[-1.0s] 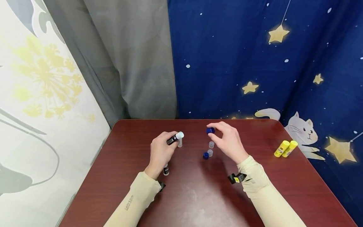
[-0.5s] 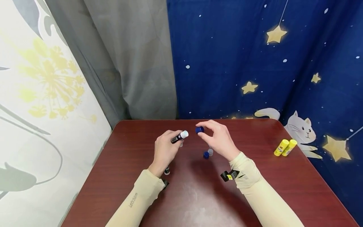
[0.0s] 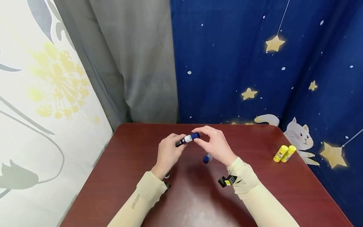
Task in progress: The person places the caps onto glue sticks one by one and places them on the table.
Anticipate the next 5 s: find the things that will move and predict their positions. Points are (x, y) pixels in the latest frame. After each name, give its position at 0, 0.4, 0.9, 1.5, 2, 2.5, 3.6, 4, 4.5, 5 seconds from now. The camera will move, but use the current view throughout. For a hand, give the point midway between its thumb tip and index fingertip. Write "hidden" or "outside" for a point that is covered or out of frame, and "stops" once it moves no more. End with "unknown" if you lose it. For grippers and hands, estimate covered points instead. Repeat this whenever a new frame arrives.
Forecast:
blue glue stick cap: (195, 136) (193, 138) (193, 139) (193, 140) stops
right hand: (190, 136) (187, 138) (187, 139) (188, 140) (188, 140) stops

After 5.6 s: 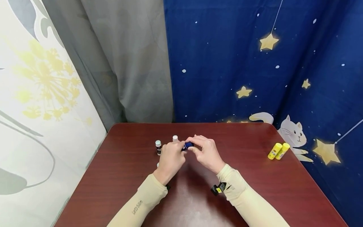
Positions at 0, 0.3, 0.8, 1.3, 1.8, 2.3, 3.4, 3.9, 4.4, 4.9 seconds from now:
dark blue glue stick: (184, 148) (184, 147) (180, 147) (180, 146) (187, 139) (207, 131) (250, 134) (257, 142) (262, 147) (264, 152)
blue glue stick cap: (189, 145) (190, 144) (186, 143) (187, 142) (198, 134) (217, 126) (259, 130) (264, 136) (268, 142) (269, 145)
right hand: (184, 146) (184, 145) (181, 143) (182, 142) (194, 134) (213, 126) (254, 130) (260, 137) (263, 143) (265, 146)

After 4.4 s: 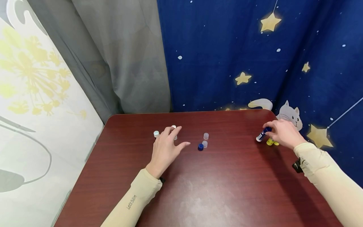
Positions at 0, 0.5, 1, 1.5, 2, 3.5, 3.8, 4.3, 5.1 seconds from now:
left hand: (182, 136) (181, 137) (180, 137) (180, 137) (179, 137) (180, 122) (176, 121) (164, 118) (159, 150)
right hand: (262, 131) (264, 134) (264, 133) (263, 133) (259, 124) (211, 116) (206, 121) (206, 123) (210, 130)

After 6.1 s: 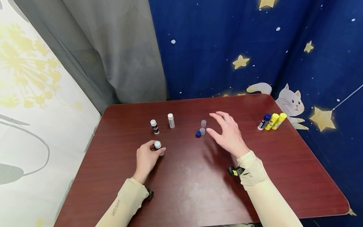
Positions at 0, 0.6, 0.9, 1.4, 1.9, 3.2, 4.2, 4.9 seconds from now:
dark blue glue stick: (159, 148) (159, 148) (156, 143) (153, 126) (162, 114) (170, 114) (166, 115) (166, 117)
left hand: (159, 147) (160, 147) (157, 141) (153, 123) (164, 109) (170, 112) (167, 113) (167, 114)
right hand: (205, 122) (206, 123) (206, 124) (207, 119) (209, 114) (200, 105) (193, 131) (194, 136)

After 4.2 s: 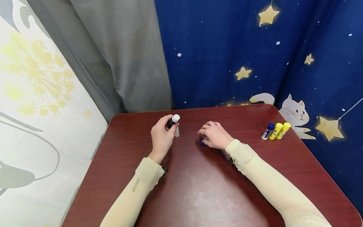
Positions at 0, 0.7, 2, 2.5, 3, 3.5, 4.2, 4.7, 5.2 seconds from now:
dark blue glue stick: (172, 122) (173, 123) (170, 125) (170, 125) (172, 126) (172, 127) (175, 128) stops
blue glue stick cap: (202, 143) (202, 143) (201, 143) (199, 136) (201, 127) (210, 120) (222, 120) (222, 119) (216, 117)
left hand: (173, 120) (173, 121) (171, 123) (171, 124) (172, 125) (173, 126) (175, 128) stops
right hand: (198, 138) (198, 144) (197, 145) (195, 138) (196, 129) (204, 121) (216, 121) (217, 120) (212, 118)

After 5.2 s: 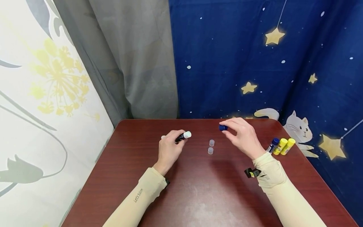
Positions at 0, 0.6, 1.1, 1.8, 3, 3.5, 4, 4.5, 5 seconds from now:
blue glue stick cap: (223, 127) (209, 130) (198, 134) (194, 134) (193, 138) (192, 138) (193, 139) stops
left hand: (183, 136) (184, 136) (185, 137) (184, 137) (186, 138) (187, 139) (187, 140) (187, 142) (186, 144)
right hand: (218, 128) (205, 130) (194, 135) (189, 136) (188, 138) (188, 139) (188, 140) stops

